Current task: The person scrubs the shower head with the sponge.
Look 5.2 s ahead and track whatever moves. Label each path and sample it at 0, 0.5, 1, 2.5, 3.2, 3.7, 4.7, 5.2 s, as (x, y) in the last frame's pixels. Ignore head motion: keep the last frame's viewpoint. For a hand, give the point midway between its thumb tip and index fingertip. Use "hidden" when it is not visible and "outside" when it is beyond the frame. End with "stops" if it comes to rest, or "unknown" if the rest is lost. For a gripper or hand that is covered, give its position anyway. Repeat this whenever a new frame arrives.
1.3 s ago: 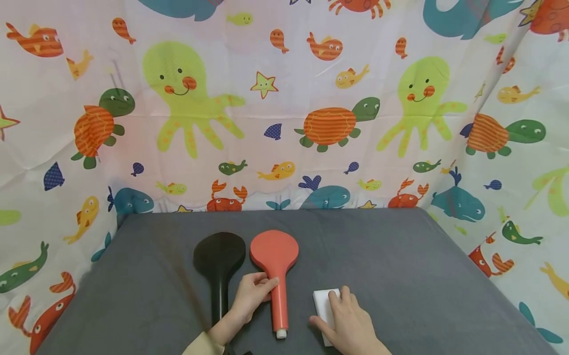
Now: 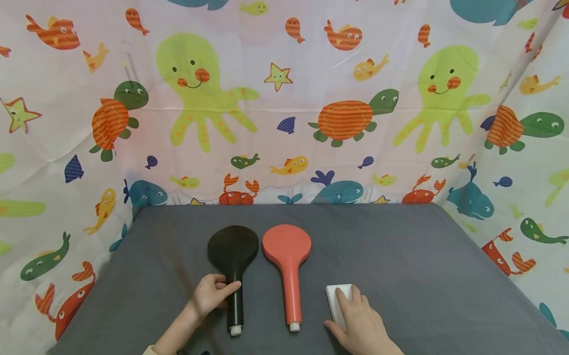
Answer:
black shower head: (234, 267) (235, 252) (277, 252) (285, 265) (283, 266) (284, 269) (272, 258) (278, 263)
white sponge: (340, 307) (336, 294) (277, 282) (274, 265) (289, 239) (318, 216) (299, 248) (322, 223)
left hand: (240, 282) (244, 275) (274, 290) (280, 295) (279, 295) (280, 294) (274, 287) (275, 290)
right hand: (332, 305) (331, 292) (280, 294) (279, 275) (291, 255) (312, 231) (299, 259) (318, 232)

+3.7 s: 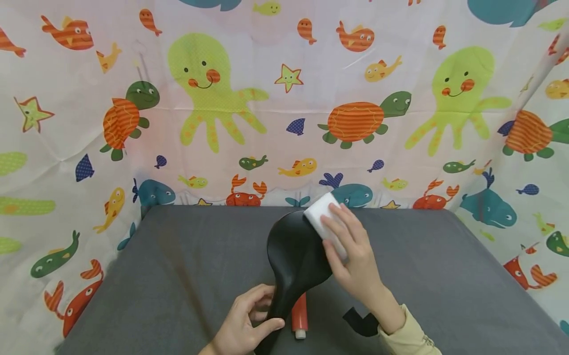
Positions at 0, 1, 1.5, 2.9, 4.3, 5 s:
black shower head: (291, 274) (279, 263) (285, 268) (286, 273) (292, 279) (289, 271)
white sponge: (327, 222) (307, 255) (332, 229) (331, 236) (346, 246) (346, 245)
left hand: (286, 301) (280, 293) (282, 296) (283, 303) (281, 303) (273, 292)
right hand: (321, 237) (307, 265) (327, 238) (333, 237) (351, 239) (346, 237)

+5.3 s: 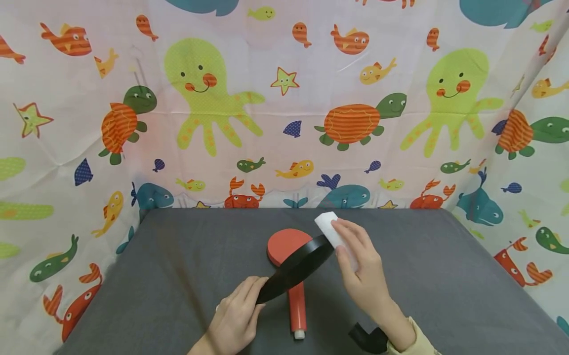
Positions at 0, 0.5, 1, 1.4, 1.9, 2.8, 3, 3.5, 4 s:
black shower head: (286, 276) (285, 274) (283, 277) (279, 278) (279, 276) (280, 263) (284, 264) (274, 280) (277, 273)
white sponge: (335, 237) (335, 236) (325, 239) (305, 249) (308, 240) (339, 230) (333, 240) (278, 257) (310, 235)
left hand: (270, 291) (266, 287) (266, 288) (264, 286) (264, 285) (269, 283) (270, 283) (280, 301) (276, 294)
right hand: (335, 235) (332, 236) (322, 243) (302, 261) (298, 258) (339, 228) (334, 235) (279, 263) (304, 240)

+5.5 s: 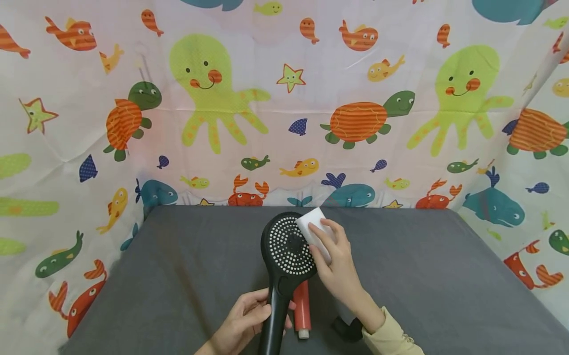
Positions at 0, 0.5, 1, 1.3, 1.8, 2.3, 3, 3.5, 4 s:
black shower head: (284, 273) (293, 283) (278, 268) (273, 252) (266, 255) (248, 247) (252, 255) (256, 264) (252, 258)
white sponge: (316, 232) (289, 239) (301, 259) (284, 278) (282, 286) (277, 320) (274, 288) (286, 283) (287, 312)
left hand: (283, 295) (291, 307) (281, 289) (275, 284) (271, 280) (259, 268) (265, 276) (270, 282) (266, 278)
right hand: (309, 239) (291, 248) (300, 264) (283, 294) (281, 300) (278, 330) (276, 298) (286, 284) (288, 301)

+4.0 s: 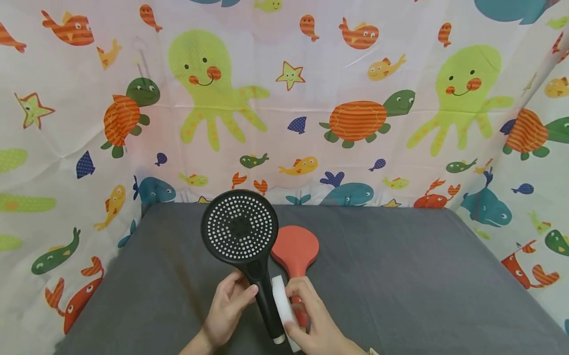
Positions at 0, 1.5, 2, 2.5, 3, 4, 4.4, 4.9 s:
black shower head: (250, 256) (240, 255) (255, 255) (245, 251) (247, 253) (244, 255) (232, 251) (242, 260)
white sponge: (284, 310) (268, 326) (276, 269) (272, 316) (267, 265) (263, 273) (266, 318) (268, 271)
left hand: (264, 276) (256, 268) (267, 275) (256, 267) (267, 281) (260, 281) (249, 266) (260, 282)
right hand: (285, 299) (268, 331) (275, 273) (271, 325) (267, 278) (263, 284) (266, 325) (267, 280)

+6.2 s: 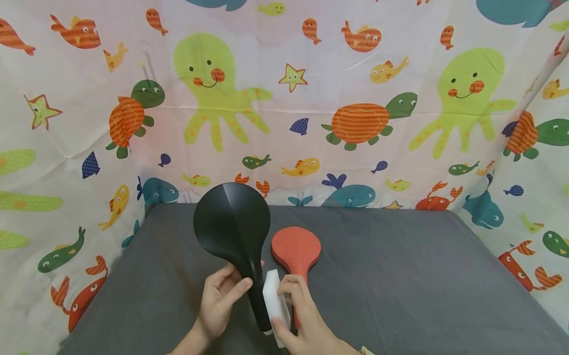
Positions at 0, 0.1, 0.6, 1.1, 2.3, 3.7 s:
black shower head: (243, 251) (250, 256) (258, 260) (260, 264) (245, 257) (242, 266)
white sponge: (277, 306) (277, 292) (285, 277) (285, 296) (276, 310) (339, 309)
left hand: (257, 269) (261, 273) (266, 280) (266, 284) (252, 273) (245, 272)
right hand: (277, 299) (278, 287) (285, 266) (286, 281) (273, 313) (337, 297)

